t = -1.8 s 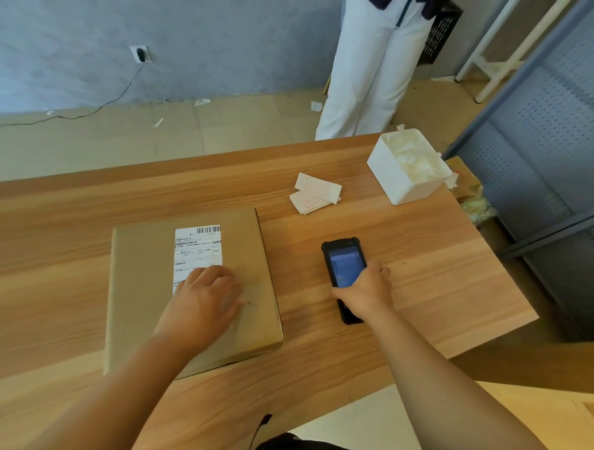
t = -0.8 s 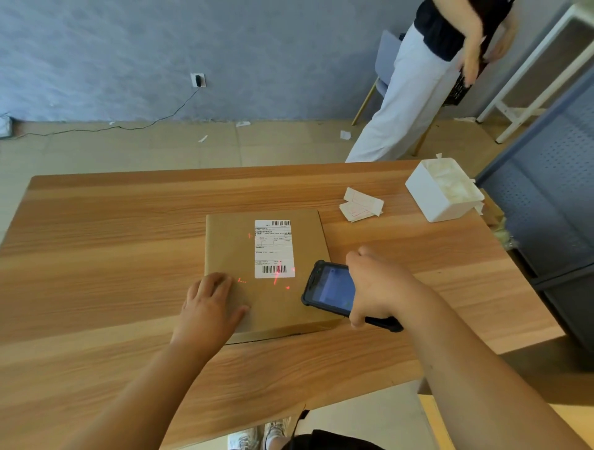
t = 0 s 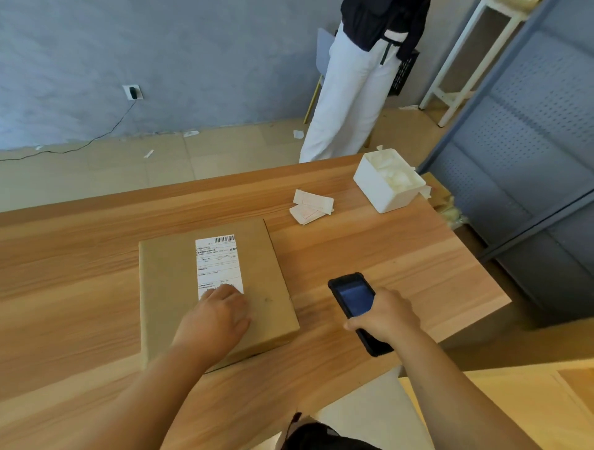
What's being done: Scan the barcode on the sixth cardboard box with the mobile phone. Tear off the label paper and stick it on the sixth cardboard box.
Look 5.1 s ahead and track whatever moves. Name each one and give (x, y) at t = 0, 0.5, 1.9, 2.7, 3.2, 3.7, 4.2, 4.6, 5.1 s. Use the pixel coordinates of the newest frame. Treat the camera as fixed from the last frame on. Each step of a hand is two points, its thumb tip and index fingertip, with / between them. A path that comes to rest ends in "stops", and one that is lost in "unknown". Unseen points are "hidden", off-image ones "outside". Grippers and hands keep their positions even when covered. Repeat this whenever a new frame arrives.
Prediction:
black mobile phone: (359, 309) (361, 274) stops
white label with red print: (314, 201) (314, 201) (322, 208) (325, 211) (331, 201) (350, 190) (360, 194) (351, 200) (312, 222)
white label with red print: hidden hidden hidden hidden (318, 221) (316, 222) (324, 204) (318, 212) (315, 214)
left hand: (250, 310)/(250, 298) (278, 281)/(268, 265) (279, 237)/(261, 236) (281, 245)/(265, 230) (319, 224)/(296, 200) (309, 222)/(308, 226) (309, 206)/(317, 199) (311, 206)/(307, 203) (294, 223)/(299, 221)
right hand: (341, 324)/(368, 310) (346, 290)/(372, 269) (331, 210)/(332, 206) (338, 208)/(335, 206) (346, 203)/(345, 201) (363, 199)/(361, 196) (373, 201)/(372, 198) (364, 200)/(363, 197) (319, 202)/(318, 197)

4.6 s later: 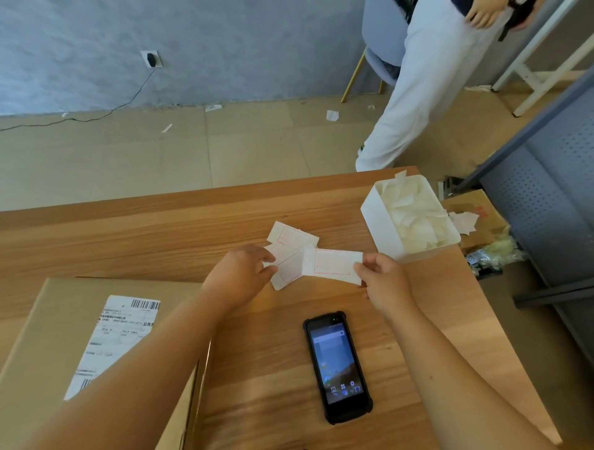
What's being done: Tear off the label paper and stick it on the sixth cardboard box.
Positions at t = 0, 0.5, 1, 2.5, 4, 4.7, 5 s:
white label with red print: (332, 264) (240, 324) (123, 424) outside (292, 355) (459, 280) (467, 263)
label backing paper: hidden hidden hidden hidden (84, 381) (406, 230) (425, 182)
left hand: (274, 264)/(274, 254) (214, 319)/(219, 320) (78, 433)/(80, 439) outside (78, 368)/(80, 362) (398, 218)/(405, 218) (413, 186)/(417, 188)
right hand: (355, 262)/(353, 260) (260, 289)/(258, 282) (129, 389)/(111, 399) outside (316, 355)/(304, 361) (470, 269)/(468, 281) (480, 259)/(479, 267)

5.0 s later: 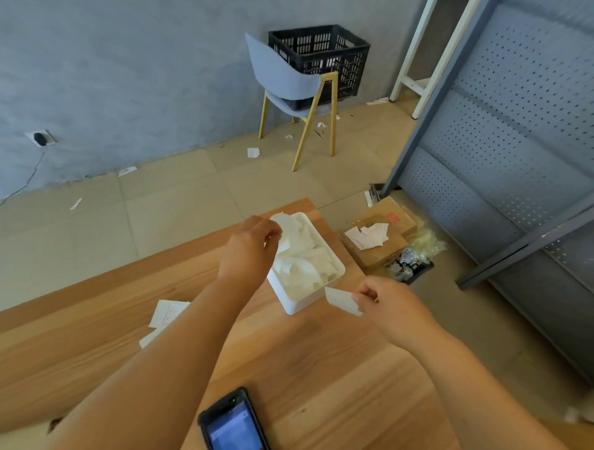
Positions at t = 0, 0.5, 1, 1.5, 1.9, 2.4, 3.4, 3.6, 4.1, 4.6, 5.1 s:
cardboard box with barcode label: (23, 439) (23, 439) (23, 439) (23, 439) (23, 439) (23, 439) (23, 439) (23, 439) (23, 439) outside outside
white label with red print: (343, 301) (340, 303) (232, 406) outside outside outside outside outside outside outside outside
label backing paper: (283, 229) (281, 250) hidden hidden hidden hidden hidden hidden hidden hidden hidden
left hand: (273, 235)/(279, 235) (269, 275)/(272, 263) (193, 419)/(192, 420) outside outside outside outside outside outside outside outside
right hand: (355, 292)/(354, 303) (352, 295)/(350, 306) (248, 424)/(257, 405) outside outside outside outside outside outside outside/(87, 429) outside

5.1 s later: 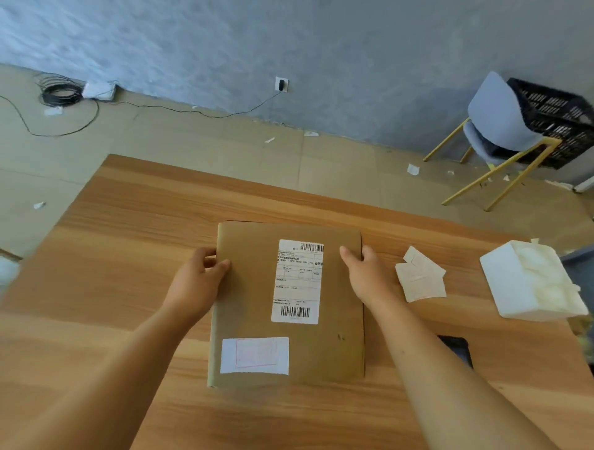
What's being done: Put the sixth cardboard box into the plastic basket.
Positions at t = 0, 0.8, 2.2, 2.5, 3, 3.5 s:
cardboard box with barcode label: (289, 302) outside outside outside outside outside
white label with red print: (255, 355) outside outside outside outside outside
right hand: (344, 243)/(356, 242) outside outside outside outside outside

